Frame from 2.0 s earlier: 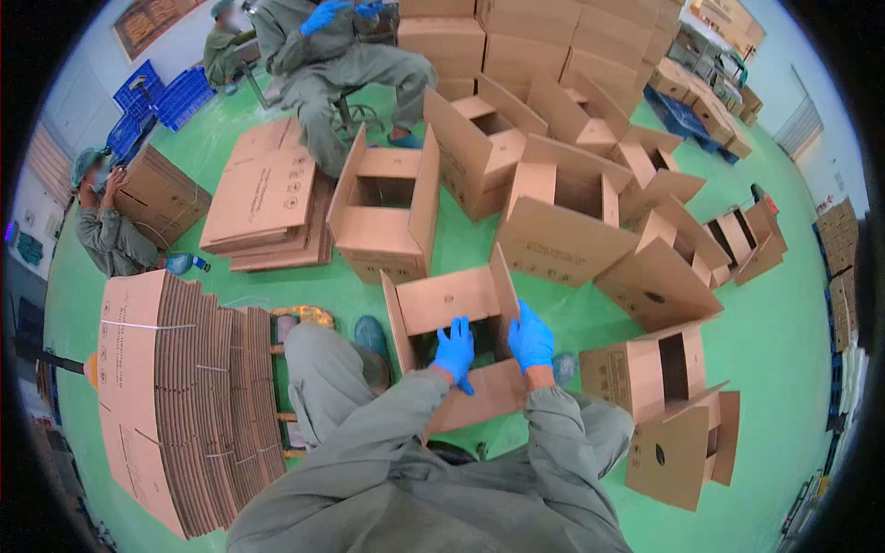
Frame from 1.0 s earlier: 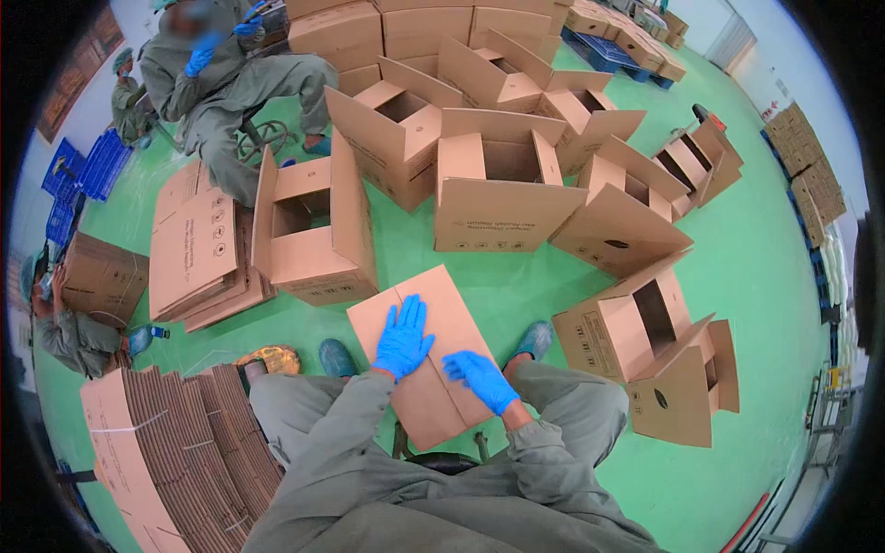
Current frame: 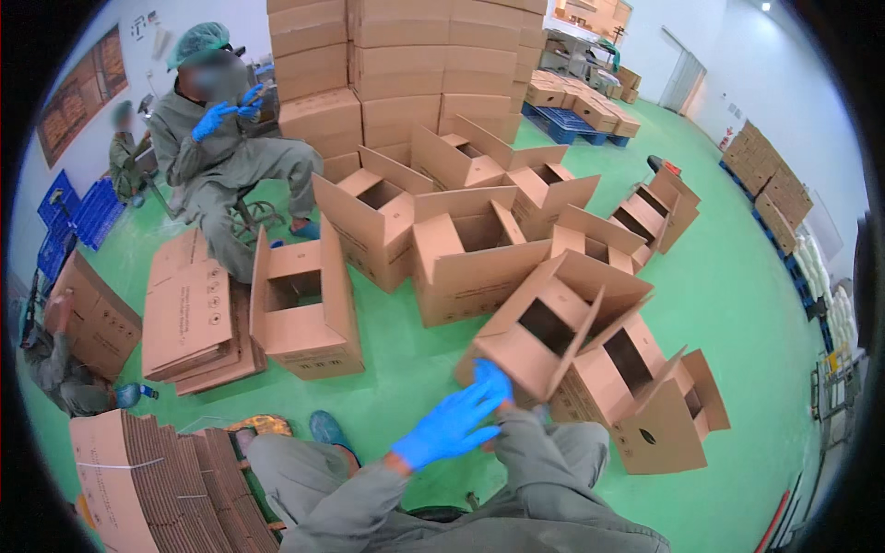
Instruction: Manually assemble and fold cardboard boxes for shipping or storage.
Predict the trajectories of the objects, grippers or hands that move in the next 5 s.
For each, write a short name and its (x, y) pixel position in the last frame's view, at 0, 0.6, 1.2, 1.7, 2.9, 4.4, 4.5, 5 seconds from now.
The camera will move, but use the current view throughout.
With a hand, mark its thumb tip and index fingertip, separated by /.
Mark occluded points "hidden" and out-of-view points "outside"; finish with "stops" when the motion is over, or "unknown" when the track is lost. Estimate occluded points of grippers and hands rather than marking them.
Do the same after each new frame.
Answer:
brown cardboard box: (550, 329) (546, 314) (528, 315) (530, 313) stops
bundle of flat cardboard boxes: (187, 304) (187, 304) (187, 304) (187, 304) (186, 314) (207, 499) (225, 519) (221, 548)
left hand: (495, 431)/(500, 395) (273, 449)/(263, 428) (246, 465)/(232, 447) (185, 463)/(154, 457) (202, 338)/(210, 342) outside/(162, 523) outside/(191, 549) outside
right hand: (477, 369)/(481, 365) (571, 350)/(573, 348) (514, 382)/(512, 372) (490, 373)/(489, 365) (531, 389)/(533, 384) (506, 375)/(502, 367) (501, 375)/(497, 367) (497, 378)/(494, 371)

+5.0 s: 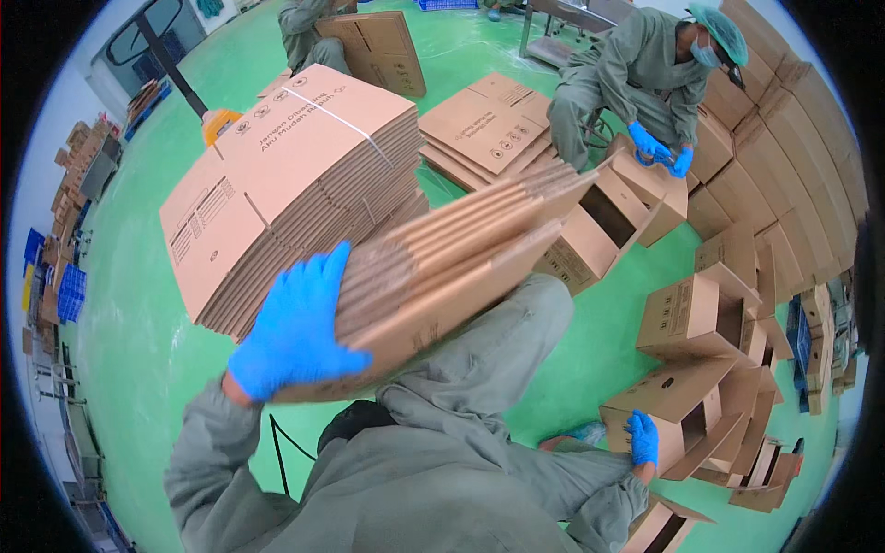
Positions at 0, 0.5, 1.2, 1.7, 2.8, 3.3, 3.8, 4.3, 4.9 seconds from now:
brown cardboard box: hidden hidden (452, 293) (452, 293) (458, 307) (547, 225) (732, 285) (664, 356) (608, 350)
bundle of flat cardboard boxes: (429, 276) (442, 218) (446, 187) (402, 178) (403, 148) stops
left hand: (365, 352)/(342, 249) (363, 213)/(352, 145) (412, 158)/(390, 121) (313, 229)/(263, 216) (404, 275)/(412, 240) (373, 164)/(354, 146) (665, 296)/(705, 302) (590, 408)/(605, 395) (608, 337)/(617, 304)
right hand: (635, 419)/(635, 413) (637, 438)/(639, 433) (637, 436)/(642, 429) unknown

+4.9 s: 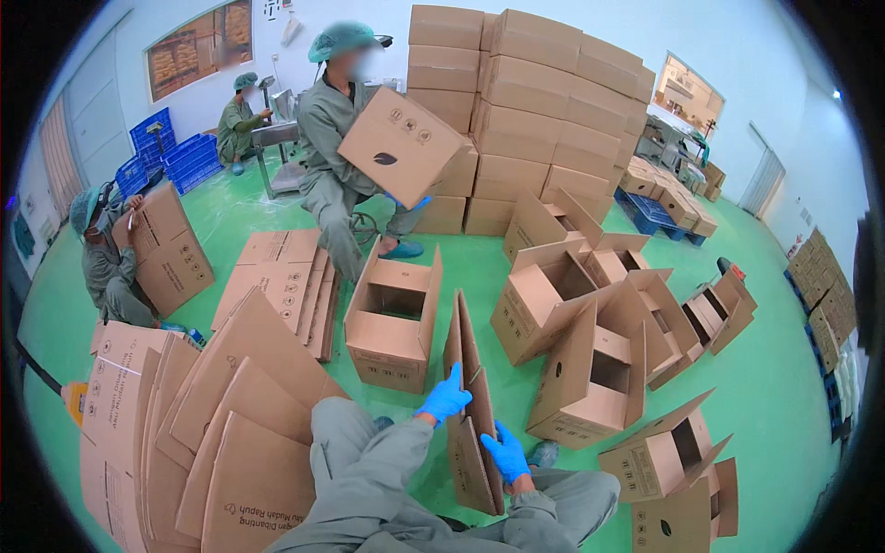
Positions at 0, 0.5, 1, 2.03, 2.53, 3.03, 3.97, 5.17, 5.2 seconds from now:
brown cardboard box: (470, 408) (478, 401) (469, 421) (461, 434) (467, 432) (483, 380) (512, 321) stops
brown cardboard box: (256, 484) (256, 484) (256, 484) (256, 484) (256, 484) (256, 484) (275, 503) (464, 304) (472, 296)
left hand: (467, 395)/(454, 365) (470, 493)/(468, 475) (466, 465)/(447, 450) (436, 454)/(436, 424) (480, 416)/(480, 392) (492, 441)/(494, 412) (238, 460)/(220, 434) (438, 467)/(458, 434) (451, 471)/(467, 434)
right hand: (486, 439)/(495, 425) (533, 389)/(538, 371) (523, 410)/(529, 392) (471, 432)/(475, 421) (486, 443)/(483, 450) (483, 426)/(479, 419) (469, 454)/(471, 451) (500, 363)/(493, 336) (500, 372)/(497, 345)

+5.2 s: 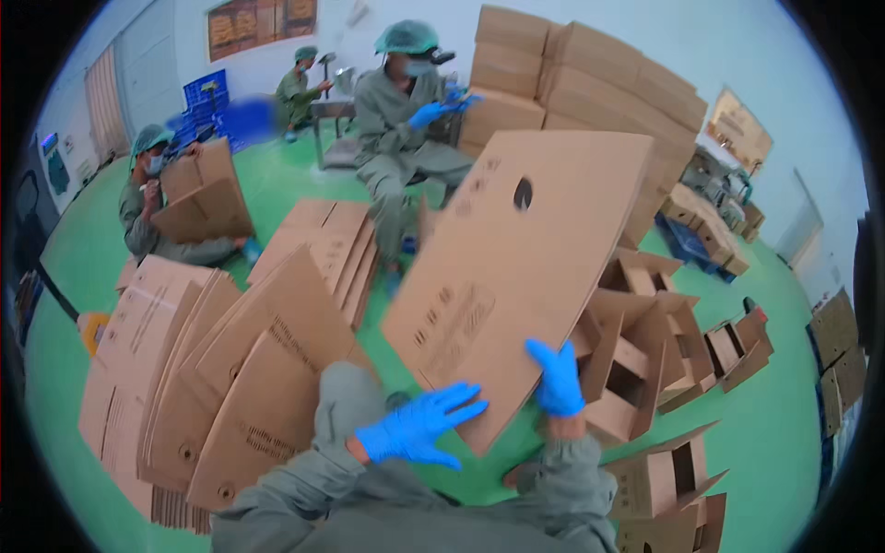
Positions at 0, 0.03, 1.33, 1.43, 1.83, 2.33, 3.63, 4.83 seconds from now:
brown cardboard box: (514, 276) (522, 272) (485, 386) (494, 399) (486, 391) (471, 397) (461, 411) (463, 327)
left hand: (458, 433)/(484, 402) (468, 439)/(491, 405) (442, 397)/(441, 371) (433, 434)/(439, 406) (479, 470)/(463, 468) (493, 390)/(503, 347) (477, 401)/(478, 374) (256, 385)/(234, 366)
right hand: (534, 341)/(530, 318) (531, 350)/(532, 326) (525, 419)/(535, 401) (544, 406)/(554, 390) (532, 387)/(539, 365) (521, 396)/(527, 376) (475, 435)/(476, 437) (503, 366)/(516, 354)

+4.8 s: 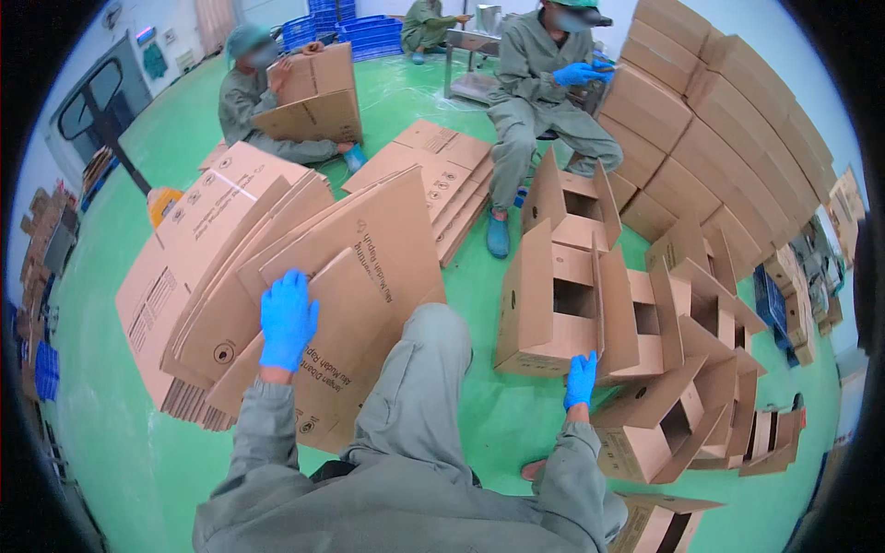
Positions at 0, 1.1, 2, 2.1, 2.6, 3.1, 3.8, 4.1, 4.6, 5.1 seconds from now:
brown cardboard box: (321, 353) (677, 368) (622, 406) (623, 408) (587, 421) (574, 418) (564, 422) (566, 426) (567, 438) (551, 439)
left hand: (322, 302)/(304, 276) (527, 451)/(580, 461) (617, 403)/(614, 421) (616, 409)/(614, 428) (603, 431)/(591, 417) (604, 402)/(600, 387) (516, 487)/(525, 470) (543, 472)/(535, 458) (587, 436)/(622, 384) (529, 440)/(543, 419)
right hand: (578, 359)/(593, 352) (720, 458)/(730, 427) (585, 426)/(615, 418) (592, 428)/(622, 422) (578, 429)/(592, 427) (530, 440)/(555, 432) (604, 452)/(625, 436) (604, 465)/(627, 445) (605, 471)/(626, 453) (550, 440)/(574, 437)

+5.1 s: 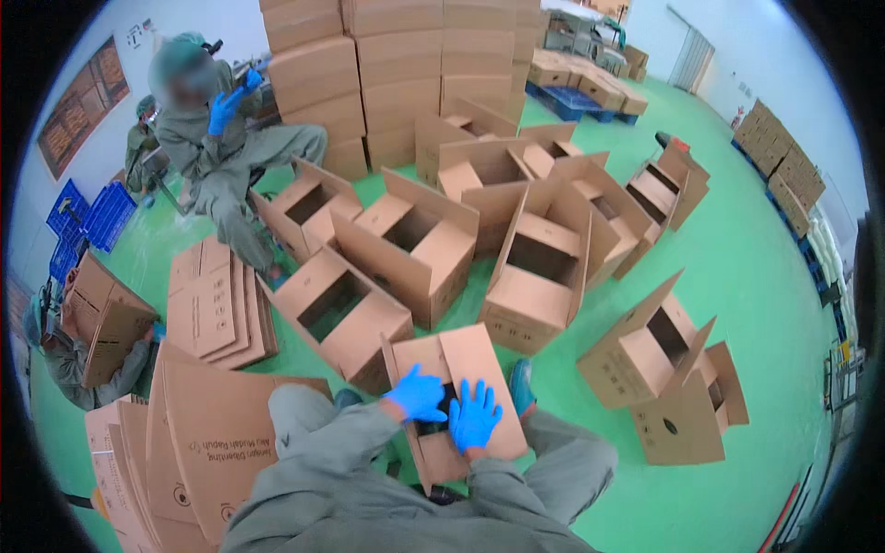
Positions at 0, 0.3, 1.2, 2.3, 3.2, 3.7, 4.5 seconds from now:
brown cardboard box: (454, 401) (463, 397) (460, 398) (486, 391) (532, 293) (580, 262) (580, 262)
flat printed cardboard box: (224, 442) (224, 442) (224, 442) (224, 442) (224, 442) (225, 433) (156, 407)
left hand: (440, 419)/(434, 391) (440, 380)/(440, 349) (458, 398)/(466, 375) (455, 385)/(439, 356) (377, 378)/(381, 365) (216, 502)/(180, 479) (118, 503)/(107, 480)
right hand: (455, 402)/(471, 380) (459, 400)/(472, 381) (434, 453)/(455, 408) (428, 468)/(443, 463) (496, 339)/(499, 342) (505, 358)/(509, 361) (467, 409)/(468, 407)

